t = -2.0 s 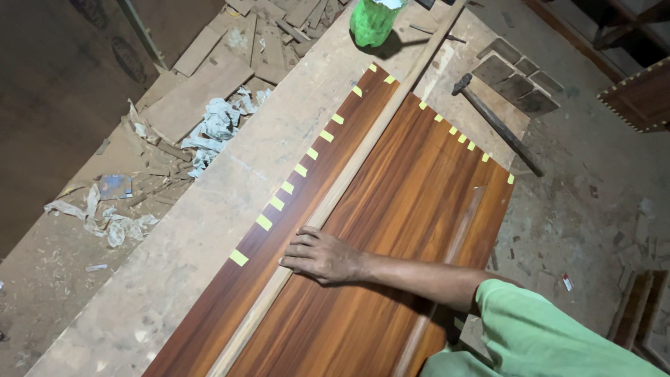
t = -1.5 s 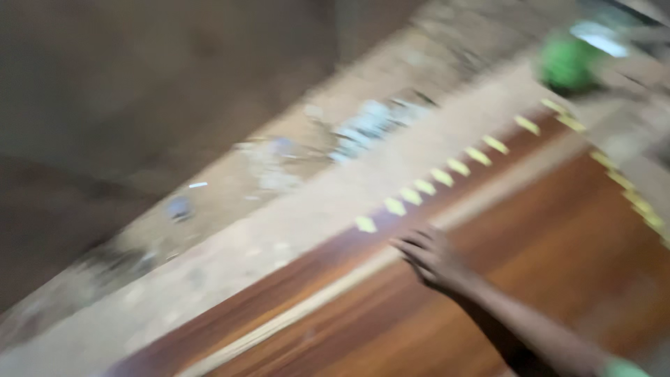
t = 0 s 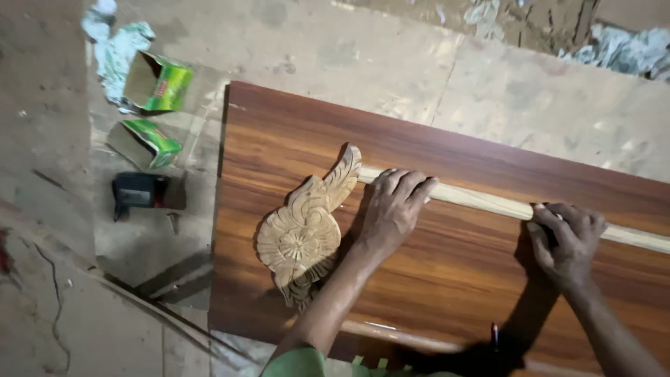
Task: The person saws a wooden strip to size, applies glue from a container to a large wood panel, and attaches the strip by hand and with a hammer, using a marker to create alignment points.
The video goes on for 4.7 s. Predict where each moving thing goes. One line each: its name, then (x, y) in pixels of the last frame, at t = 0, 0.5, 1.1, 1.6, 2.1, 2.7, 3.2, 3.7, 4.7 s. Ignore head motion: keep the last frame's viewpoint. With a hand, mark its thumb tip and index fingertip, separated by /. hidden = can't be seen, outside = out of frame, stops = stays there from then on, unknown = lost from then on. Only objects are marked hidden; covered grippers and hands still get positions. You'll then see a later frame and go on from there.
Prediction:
long pale wooden strip: (591, 228) (597, 233) (616, 236) (634, 239) outside outside (666, 230) outside outside
blue and white marker pen: (494, 335) (494, 335) (494, 335) (494, 335) (494, 335) (574, 328) (644, 322) outside outside
left hand: (424, 197)/(434, 180) (427, 209)/(440, 190) (438, 204)/(437, 183) (495, 158)/(481, 125) (486, 163)/(483, 142) (461, 148)/(463, 125) (443, 153)/(442, 135) (485, 124)/(484, 100) (618, 160)/(634, 128)
right hand: (533, 224)/(539, 212) (539, 232)/(545, 221) (534, 225)/(537, 214) (520, 215)/(526, 204) outside (473, 346)/(478, 329) (654, 322)/(648, 309) outside outside

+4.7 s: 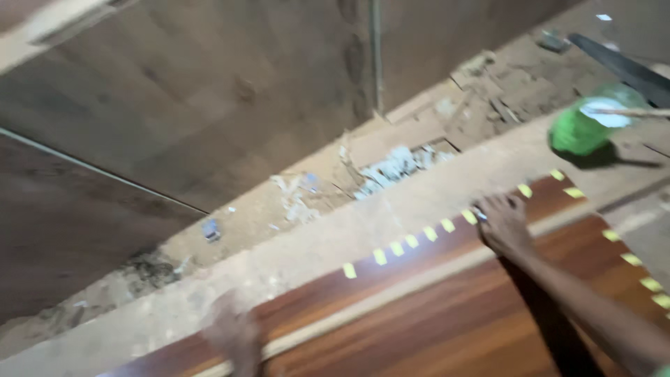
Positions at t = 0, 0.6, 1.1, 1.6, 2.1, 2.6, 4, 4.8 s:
long pale wooden strip: (440, 272) (437, 283) (485, 266) (486, 269) (485, 269) (485, 271) (565, 271) outside
blue and white marker pen: (479, 215) (473, 226) (597, 206) (575, 211) (574, 212) (576, 212) (535, 338) (535, 338)
left hand: (256, 304)/(241, 287) (456, 231)/(443, 224) (447, 239)/(438, 229) (444, 244)/(437, 232) (445, 244)/(438, 233) (444, 245)/(437, 234) (543, 285)/(519, 281) (636, 337)/(592, 334)
right hand: (477, 215)/(474, 205) (456, 230)/(462, 214) (567, 220)/(559, 220) (558, 225)/(553, 227) (556, 228)/(551, 230) (556, 229)/(550, 232) outside outside

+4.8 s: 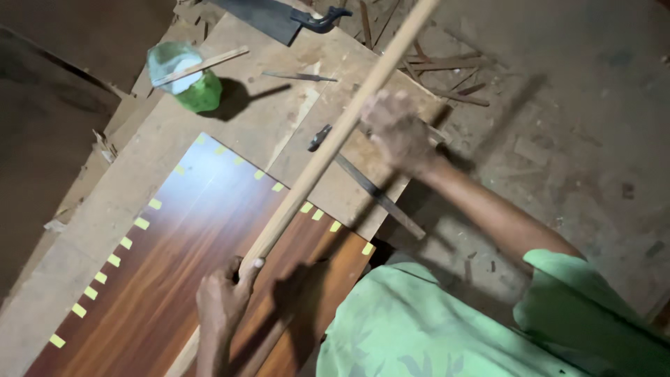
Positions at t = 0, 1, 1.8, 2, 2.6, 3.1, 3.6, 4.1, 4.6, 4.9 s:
long pale wooden strip: (291, 204) (222, 246) (271, 242) (288, 218) (310, 203) (308, 248) (323, 231) (331, 193) (349, 188) (365, 192)
wooden-handled hammer: (368, 186) (368, 186) (360, 167) (368, 162) (377, 87) (340, 176) (185, 271) stops
wooden miter box: (414, 128) (276, 117) (274, 114) (274, 114) (274, 114) (274, 114) (274, 114) (267, 116) (377, 171) (381, 170)
left hand: (258, 262)/(245, 271) (214, 358)/(211, 371) (251, 308)/(240, 318) (265, 306)/(254, 319) (299, 297)/(289, 313) (311, 292)/(295, 294) (318, 336)/(302, 363) (316, 291)/(299, 292) (344, 226)/(327, 243) (355, 234)/(337, 244)
right hand: (371, 140)/(367, 113) (295, 124)/(270, 81) (377, 184)/(378, 168) (389, 177)/(388, 162) (394, 100)/(392, 86) (354, 176)/(349, 166) (188, 283)/(172, 270) (295, 129)/(265, 81) (404, 175)/(397, 150) (411, 138)/(406, 112)

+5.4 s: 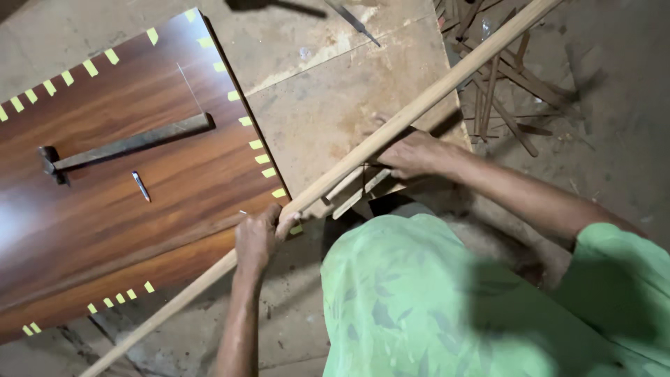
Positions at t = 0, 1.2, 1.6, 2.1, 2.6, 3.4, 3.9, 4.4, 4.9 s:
long pale wooden strip: (335, 176) (358, 166) (361, 164) (367, 155) (373, 146) (382, 133) (378, 127) (378, 122) (385, 119)
wooden miter box: (366, 178) (377, 156) (380, 151) (383, 147) stops
black-handled hand saw: hidden hidden hidden hidden hidden outside outside (212, 90) (226, 95)
thin metal file: (353, 20) (353, 20) (353, 20) (353, 20) (353, 20) (353, 20) (353, 20) (353, 20) outside
left hand: (299, 216)/(278, 221) (357, 187)/(337, 159) (359, 177)/(344, 156) (362, 179)/(362, 153) (366, 175)/(363, 153) (364, 179)/(366, 154) (366, 167)/(364, 148) (366, 163)/(364, 143) (367, 168)/(366, 149)
right hand: (390, 166)/(365, 153) (417, 72)/(424, 61) (411, 70)/(421, 57) (408, 76)/(418, 66) (396, 68)/(403, 56) outside outside (298, 117)/(265, 91) (349, 4)/outside

